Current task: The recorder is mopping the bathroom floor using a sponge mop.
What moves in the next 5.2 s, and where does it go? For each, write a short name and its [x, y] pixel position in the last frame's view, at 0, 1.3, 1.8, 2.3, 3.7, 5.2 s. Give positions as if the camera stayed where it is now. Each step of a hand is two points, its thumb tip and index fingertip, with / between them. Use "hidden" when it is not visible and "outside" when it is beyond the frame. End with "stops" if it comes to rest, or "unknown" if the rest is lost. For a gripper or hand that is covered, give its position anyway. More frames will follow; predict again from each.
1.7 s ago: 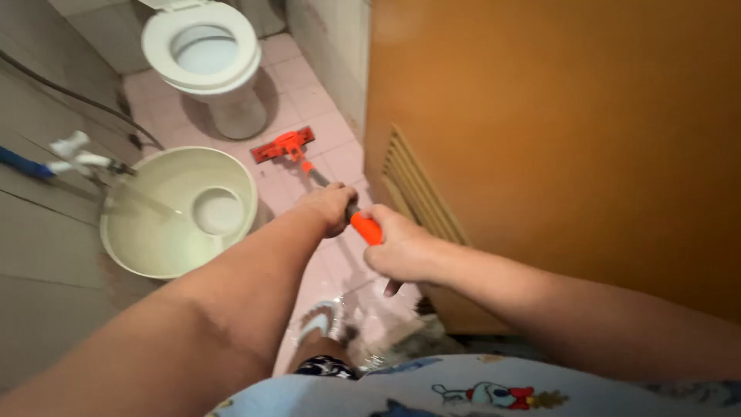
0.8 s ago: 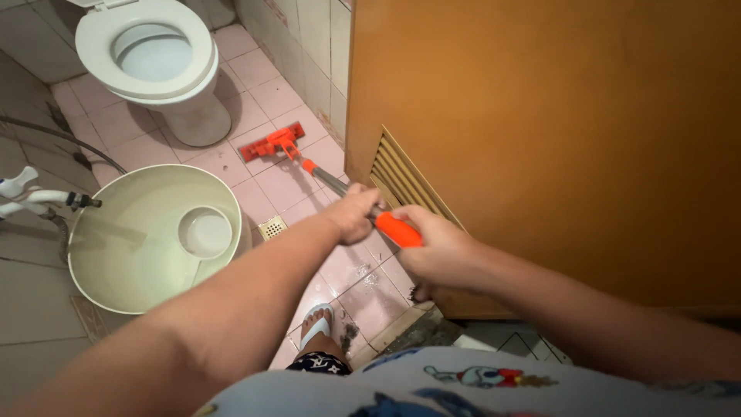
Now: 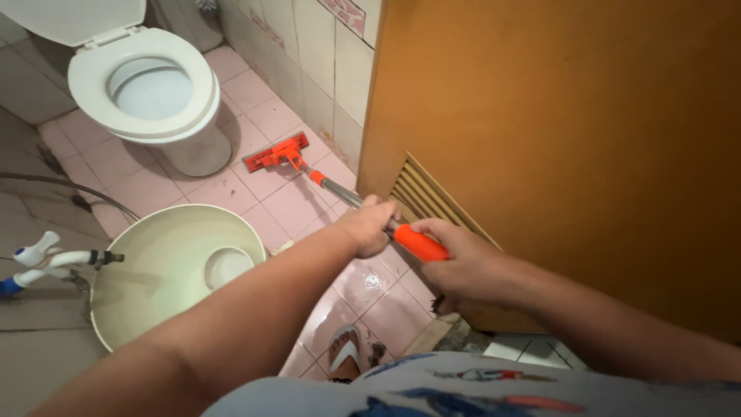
orange sponge mop with metal handle: [343, 192] [296, 132] [307, 113] [299, 88] [249, 50] [276, 57]
left hand: [387, 238]/[395, 219] [333, 170]/[337, 151] [350, 153]/[349, 137] [338, 132]/[338, 116] [291, 100]/[289, 90] [319, 105]/[321, 93]
right hand: [421, 268]/[408, 234] [340, 180]/[332, 159] [356, 154]/[348, 136] [347, 127]/[337, 105] [278, 84]/[282, 83] [307, 75]/[305, 74]

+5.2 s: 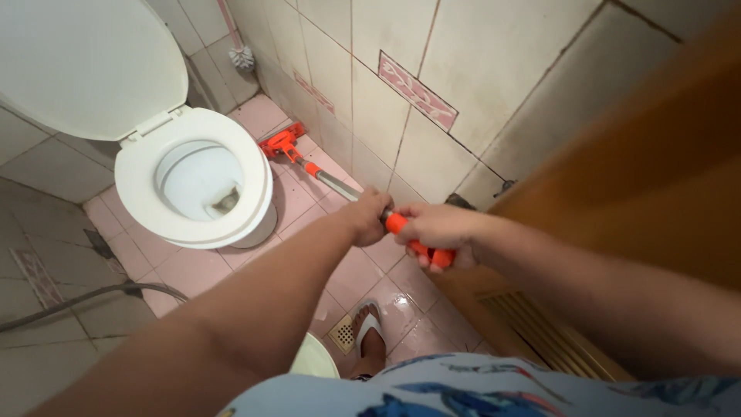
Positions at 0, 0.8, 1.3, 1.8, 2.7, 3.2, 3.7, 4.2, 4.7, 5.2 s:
orange sponge mop with metal handle: [345, 191] [444, 292] [458, 345] [457, 367] [444, 371] [503, 404] [465, 376] [480, 336] [512, 354] [490, 361]
left hand: [390, 229]/[390, 212] [488, 332]/[484, 307] [525, 401]/[521, 367] [530, 416]/[518, 378] [483, 384]/[470, 358] [551, 415]/[536, 394] [487, 385]/[474, 368] [492, 352]/[492, 335] [523, 373]/[515, 358] [506, 382]/[501, 364]
right hand: [398, 240]/[386, 222] [544, 393]/[509, 346] outside/[546, 404] outside outside/[555, 414] outside outside outside/[570, 403] outside outside

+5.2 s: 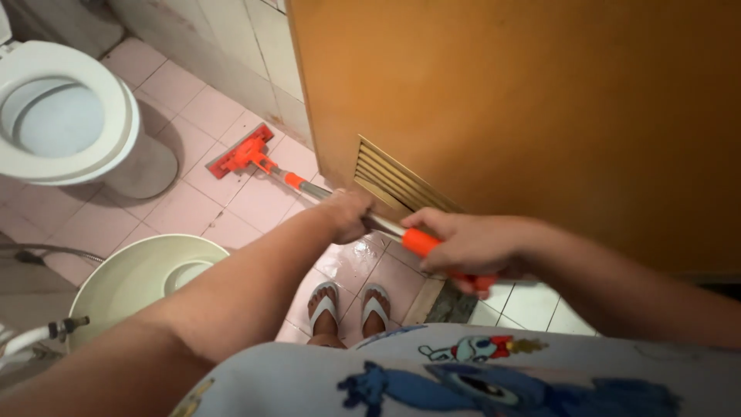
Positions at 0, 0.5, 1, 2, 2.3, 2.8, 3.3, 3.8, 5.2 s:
orange sponge mop with metal handle: [331, 200] [325, 208] [282, 214] [290, 238] [330, 247] [325, 235] [326, 232] [323, 237] [433, 250]
left hand: [370, 229]/[366, 218] [370, 227]/[372, 230] [333, 230]/[325, 222] [340, 247]/[331, 237] [390, 254]/[382, 243] [381, 245]/[368, 236] [384, 238]/[375, 224] [382, 244]/[376, 232] [483, 258]/[480, 248]
right hand: [422, 269]/[405, 230] [431, 273]/[401, 233] [384, 260]/[352, 221] [398, 272]/[363, 237] [471, 274]/[432, 232] [450, 265]/[414, 227] [459, 255]/[421, 222] [438, 254]/[417, 230] [611, 272]/[562, 236]

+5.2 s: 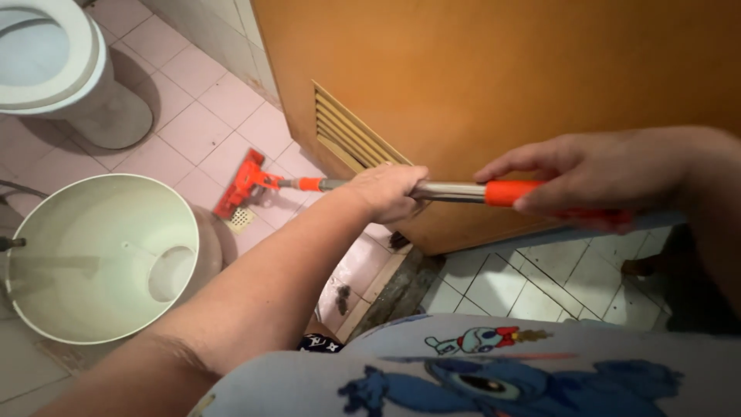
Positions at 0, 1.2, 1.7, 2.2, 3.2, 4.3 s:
orange sponge mop with metal handle: [370, 188] [273, 169] [234, 162] [205, 150] [195, 123] [262, 205]
left hand: [419, 204]/[418, 196] [306, 195]/[308, 180] [266, 194]/[271, 180] [243, 192]/[249, 174] [252, 166]/[250, 140] [339, 241]/[327, 224]
right hand: [522, 210]/[489, 182] [335, 223]/[328, 193] [277, 226]/[279, 197] [244, 220]/[248, 196] [239, 163]/[240, 158] [349, 267]/[325, 224]

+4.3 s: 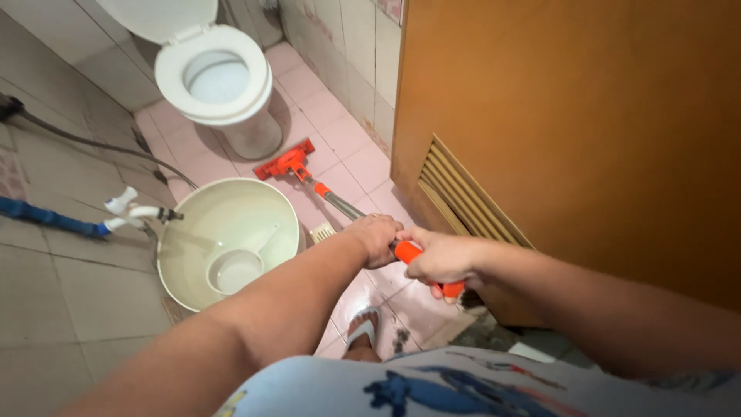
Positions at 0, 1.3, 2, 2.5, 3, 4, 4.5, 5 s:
orange sponge mop with metal handle: [351, 212] [352, 256] [356, 240] [338, 224] [302, 189] [223, 129] [236, 105] [186, 105]
left hand: [405, 257]/[398, 242] [401, 300]/[398, 271] [410, 273]/[405, 253] [394, 254]/[395, 238] [373, 209]/[372, 199] [293, 138]/[307, 116] [296, 117]/[303, 106] [245, 135]/[252, 123]
right hand: [409, 276]/[397, 238] [408, 323]/[393, 286] [418, 297]/[405, 259] [417, 278]/[394, 241] [403, 218]/[372, 196] [300, 110]/[283, 108] [296, 96]/[286, 94] [270, 114]/[268, 116]

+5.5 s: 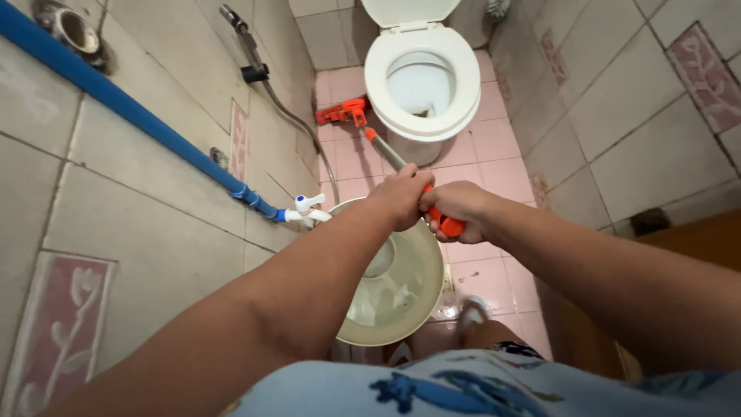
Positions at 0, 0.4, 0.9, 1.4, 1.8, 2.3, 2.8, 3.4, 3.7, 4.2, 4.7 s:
orange sponge mop with metal handle: [396, 161] [378, 170] [381, 148] [357, 96] [368, 144] [379, 133] [360, 111] [376, 170] [358, 131] [362, 181] [358, 141]
left hand: [426, 207]/[427, 189] [413, 217]/[417, 202] [406, 193]/[412, 170] [371, 106]/[380, 117] [397, 156]/[404, 177] [398, 156]/[406, 164] [381, 159]/[387, 174] [380, 203]/[385, 210] [383, 208]/[388, 214] [376, 221]/[381, 226] [374, 229]/[380, 233]
right hand: [421, 205]/[423, 211] [417, 230]/[417, 230] [412, 194]/[409, 197] [369, 118]/[365, 123] [388, 197]/[393, 181] [399, 173]/[401, 164] [375, 144]/[377, 143] [425, 246]/[424, 206] [382, 181]/[380, 156] [396, 257]/[403, 221] [382, 191]/[385, 164]

